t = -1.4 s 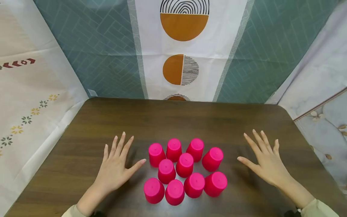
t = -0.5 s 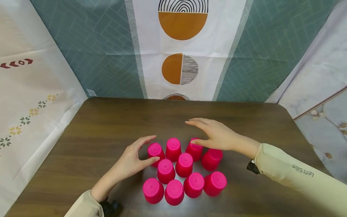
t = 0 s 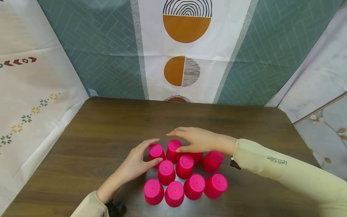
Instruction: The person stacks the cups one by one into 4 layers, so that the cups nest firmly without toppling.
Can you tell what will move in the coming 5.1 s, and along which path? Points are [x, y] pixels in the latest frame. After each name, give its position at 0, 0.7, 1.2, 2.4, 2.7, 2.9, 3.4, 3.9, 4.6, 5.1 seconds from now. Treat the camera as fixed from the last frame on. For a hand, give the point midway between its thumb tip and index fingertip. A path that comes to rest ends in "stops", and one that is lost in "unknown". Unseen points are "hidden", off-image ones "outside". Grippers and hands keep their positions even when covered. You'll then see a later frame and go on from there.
pink plastic cup: [157, 155] [157, 154] [153, 144] [165, 131] stops
pink plastic cup: [174, 151] [174, 152] [175, 152] [174, 151] [174, 151] [174, 151] [173, 152] [173, 149] [184, 130] [183, 128]
left hand: [159, 151] [157, 151] [152, 139] [165, 127] [165, 128] [165, 128] [158, 127] [157, 147] [168, 170] [169, 170]
right hand: [172, 145] [170, 151] [170, 150] [170, 150] [170, 150] [170, 150] [170, 150] [170, 146] [186, 126] [184, 123]

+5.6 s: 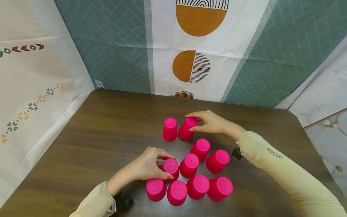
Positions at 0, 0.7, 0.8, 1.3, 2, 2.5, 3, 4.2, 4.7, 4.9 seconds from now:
pink plastic cup: [188, 129] [186, 133] [187, 133] [188, 135] [196, 141] stops
pink plastic cup: [171, 170] [171, 170] [171, 170] [171, 170] [168, 162] [178, 144] [193, 125] [208, 128] [206, 134] [205, 135]
pink plastic cup: [201, 149] [201, 149] [201, 149] [201, 149] [201, 149] [208, 156] [209, 158] [260, 166] [272, 157] [278, 153]
left hand: [173, 169] [172, 168] [172, 168] [173, 169] [169, 161] [178, 142] [192, 119] [212, 125] [210, 132] [209, 133]
right hand: [187, 124] [185, 127] [184, 128] [184, 127] [202, 136] [202, 146] [200, 149] [244, 156] [263, 153] [271, 149]

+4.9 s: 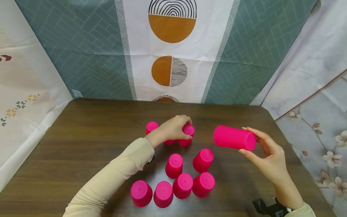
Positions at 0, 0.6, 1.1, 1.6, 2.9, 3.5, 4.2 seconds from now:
pink plastic cup: [234, 138] [232, 140] [226, 136] [217, 132] [200, 134] stops
left hand: [189, 132] [188, 130] [187, 130] [187, 129] [166, 167] [172, 161] [176, 165]
right hand: [242, 141] [240, 143] [232, 135] [220, 128] [199, 130] stops

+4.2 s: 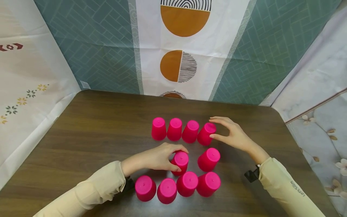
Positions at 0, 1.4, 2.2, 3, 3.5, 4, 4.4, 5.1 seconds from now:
pink plastic cup: [179, 163] [164, 124] [166, 114] stops
left hand: [182, 163] [163, 119] [165, 109] [168, 108] [168, 108] [168, 111] [169, 111] [149, 123]
right hand: [209, 130] [207, 158] [205, 160] stops

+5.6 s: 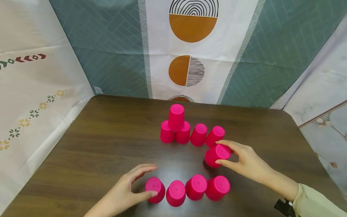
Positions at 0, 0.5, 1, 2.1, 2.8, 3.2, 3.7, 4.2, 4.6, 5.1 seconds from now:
pink plastic cup: [217, 156] [212, 129] [200, 114] [193, 118] [191, 120] [191, 119] [200, 121] stops
pink plastic cup: [155, 190] [155, 190] [155, 190] [155, 192] [156, 194] [156, 194] [156, 193] [153, 185] [158, 178] [168, 167]
left hand: [156, 181] [157, 185] [158, 186] [156, 189] [157, 191] [157, 192] [158, 191] [154, 183] [158, 175] [170, 160]
right hand: [216, 154] [213, 126] [201, 110] [192, 113] [190, 114] [191, 113] [202, 113] [217, 130] [225, 154] [221, 185]

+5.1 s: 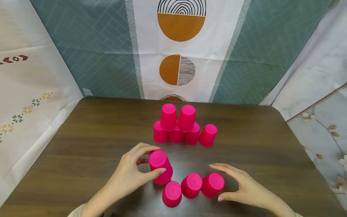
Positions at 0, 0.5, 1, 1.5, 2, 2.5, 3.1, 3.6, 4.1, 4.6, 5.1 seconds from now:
pink plastic cup: [160, 167] [187, 150] [201, 136] [211, 120] [209, 118] [206, 118] [205, 118] stops
pink plastic cup: [213, 185] [213, 185] [213, 187] [213, 188] [213, 188] [213, 188] [213, 188] [213, 187] [213, 187] [215, 190] [220, 178]
left hand: [162, 161] [190, 146] [203, 132] [213, 116] [212, 113] [209, 114] [208, 114] [209, 115] [206, 112] [199, 117] [173, 160]

